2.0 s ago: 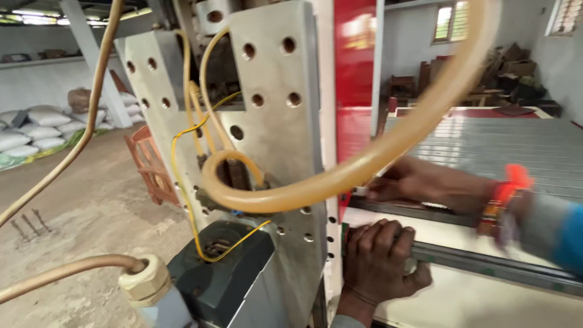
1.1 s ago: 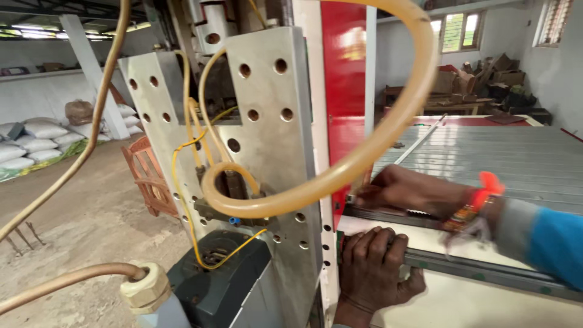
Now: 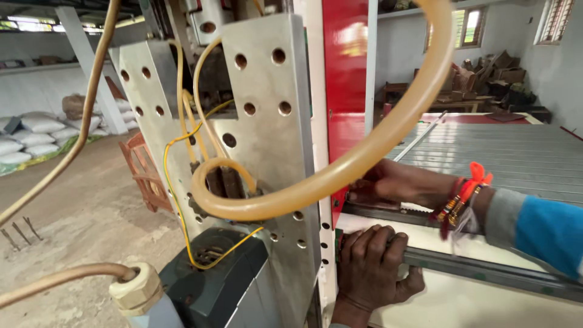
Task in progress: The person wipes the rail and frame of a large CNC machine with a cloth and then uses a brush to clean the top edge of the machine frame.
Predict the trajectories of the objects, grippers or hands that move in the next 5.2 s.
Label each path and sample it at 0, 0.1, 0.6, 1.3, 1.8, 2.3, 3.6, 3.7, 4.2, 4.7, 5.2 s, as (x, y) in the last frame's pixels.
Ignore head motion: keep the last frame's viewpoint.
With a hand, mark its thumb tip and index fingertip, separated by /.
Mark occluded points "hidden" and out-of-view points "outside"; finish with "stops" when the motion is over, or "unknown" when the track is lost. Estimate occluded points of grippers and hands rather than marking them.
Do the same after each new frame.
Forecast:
small dirty brown cloth: (362, 193) (380, 198) (407, 203) (388, 196) (408, 205) (377, 194) (363, 192) (384, 195) (400, 200) (374, 192) (371, 191)
right hand: (361, 194)/(358, 190) (373, 195)/(370, 191) (374, 197)/(367, 190) (377, 199)/(384, 202) (355, 203)/(349, 194) (374, 198)/(368, 186) (355, 193)/(369, 202) (373, 204)/(382, 205) (378, 210)/(391, 212) (367, 192)/(363, 191) (364, 198)/(376, 203)

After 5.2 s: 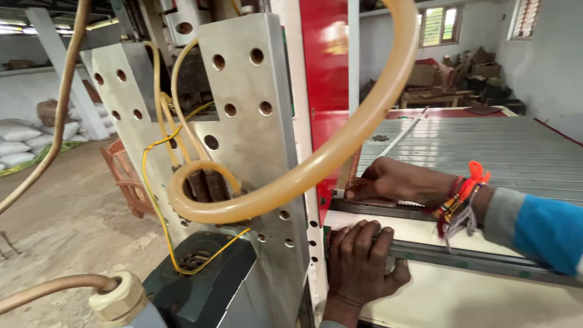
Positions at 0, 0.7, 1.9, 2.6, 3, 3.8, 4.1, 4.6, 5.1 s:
small dirty brown cloth: (360, 190) (379, 195) (391, 193) (431, 201) (370, 197) (359, 199) (500, 221) (574, 229) outside
left hand: (406, 258)/(390, 230) (411, 261)/(396, 233) (413, 260)/(399, 233) (413, 259)/(399, 231) (416, 257)/(399, 228) (415, 258)/(397, 230) (417, 261)/(400, 233) (411, 260)/(397, 233) (416, 266)/(398, 236)
right hand: (353, 197)/(365, 201) (352, 199)/(346, 186) (374, 197)/(367, 182) (420, 221)/(438, 213) (373, 208)/(386, 195) (358, 206)/(360, 191) (467, 225)/(472, 209) (534, 234)/(566, 227) outside

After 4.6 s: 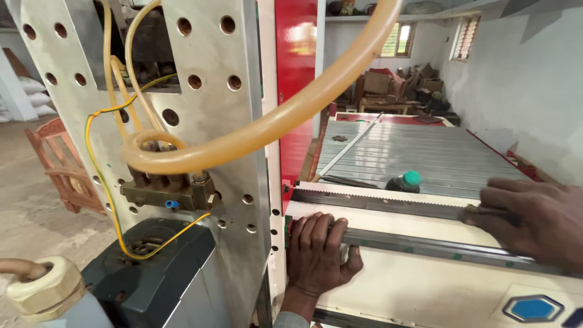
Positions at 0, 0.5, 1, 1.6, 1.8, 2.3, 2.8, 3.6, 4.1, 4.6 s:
small dirty brown cloth: (481, 213) (538, 223) (433, 198) (464, 204) (475, 206) outside outside outside outside outside
left hand: (356, 245)/(344, 220) (360, 250)/(345, 223) (393, 249)/(370, 212) (443, 227)/(419, 209) (435, 222)/(421, 211) (480, 230)/(455, 214) (478, 233)/(457, 218) (450, 268)/(445, 224) (419, 284)/(430, 252) (401, 278)/(413, 241)
right hand: (453, 218)/(476, 212) (522, 231)/(540, 224) (433, 217)/(436, 205) (534, 236)/(547, 228) (483, 228)/(484, 217) outside outside outside outside outside

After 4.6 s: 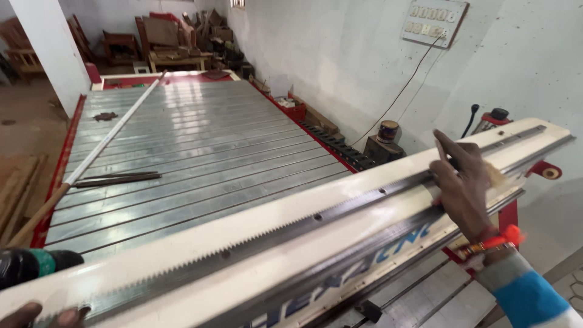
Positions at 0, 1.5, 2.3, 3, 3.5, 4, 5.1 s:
small dirty brown cloth: (453, 165) (389, 191) (376, 198) (346, 206) (278, 229) (308, 228) (233, 258)
left hand: outside/(86, 289) outside/(67, 299) outside/(67, 295) outside/(64, 305) outside/(65, 307) outside/(55, 318) outside
right hand: (435, 162)/(439, 134) (414, 211)/(392, 175) (377, 225)/(364, 191) (349, 238)/(333, 206) (316, 253)/(291, 217) (316, 262)/(292, 225) (263, 280)/(245, 247)

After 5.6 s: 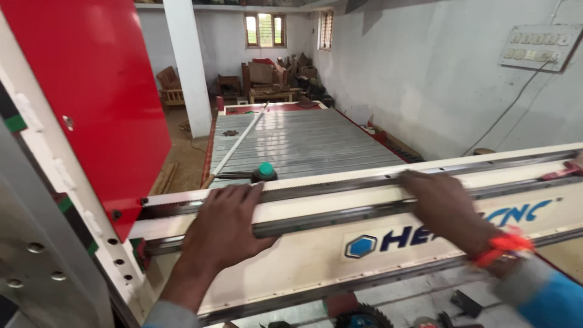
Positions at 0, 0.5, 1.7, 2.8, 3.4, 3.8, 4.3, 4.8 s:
small dirty brown cloth: (403, 179) (405, 170) (312, 182) hidden (302, 181) (316, 178) (313, 179) (309, 180)
left hand: (284, 240)/(268, 184) (275, 238)/(256, 183) (252, 235)/(221, 187) (257, 235)/(221, 185) (255, 233)/(218, 181) (254, 229)/(220, 180) (255, 227)/(222, 183) (253, 223)/(218, 189)
right hand: (410, 203)/(394, 178) (411, 188)/(400, 170) (322, 206)/(305, 184) (290, 209)/(285, 198) (307, 201)/(294, 182) (313, 198)/(301, 185) (304, 203)/(297, 190) (291, 202)/(284, 190)

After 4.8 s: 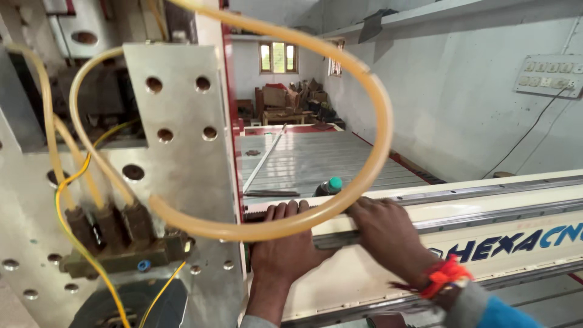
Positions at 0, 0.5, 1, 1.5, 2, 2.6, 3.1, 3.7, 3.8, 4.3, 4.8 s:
small dirty brown cloth: (387, 203) (383, 204) (352, 208) (343, 212) (385, 207) (348, 209) (331, 210) hidden hidden hidden hidden
left hand: (342, 244)/(304, 210) (339, 252)/(302, 211) (340, 253)/(306, 211) (340, 255)/(307, 209) (342, 252)/(306, 210) (341, 252)/(305, 211) (340, 252)/(303, 207) (341, 250)/(301, 199) (338, 245)/(306, 198) (319, 255)/(289, 226) (319, 255)/(296, 230)
right hand: (368, 224)/(361, 213) (383, 227)/(374, 207) (371, 233)/(364, 214) (364, 234)/(357, 217) (389, 231)/(375, 205) (364, 233)/(356, 210) (348, 233)/(336, 212) (346, 239)/(339, 208) (327, 239)/(321, 214) (321, 235)/(304, 212) (303, 240)/(284, 208)

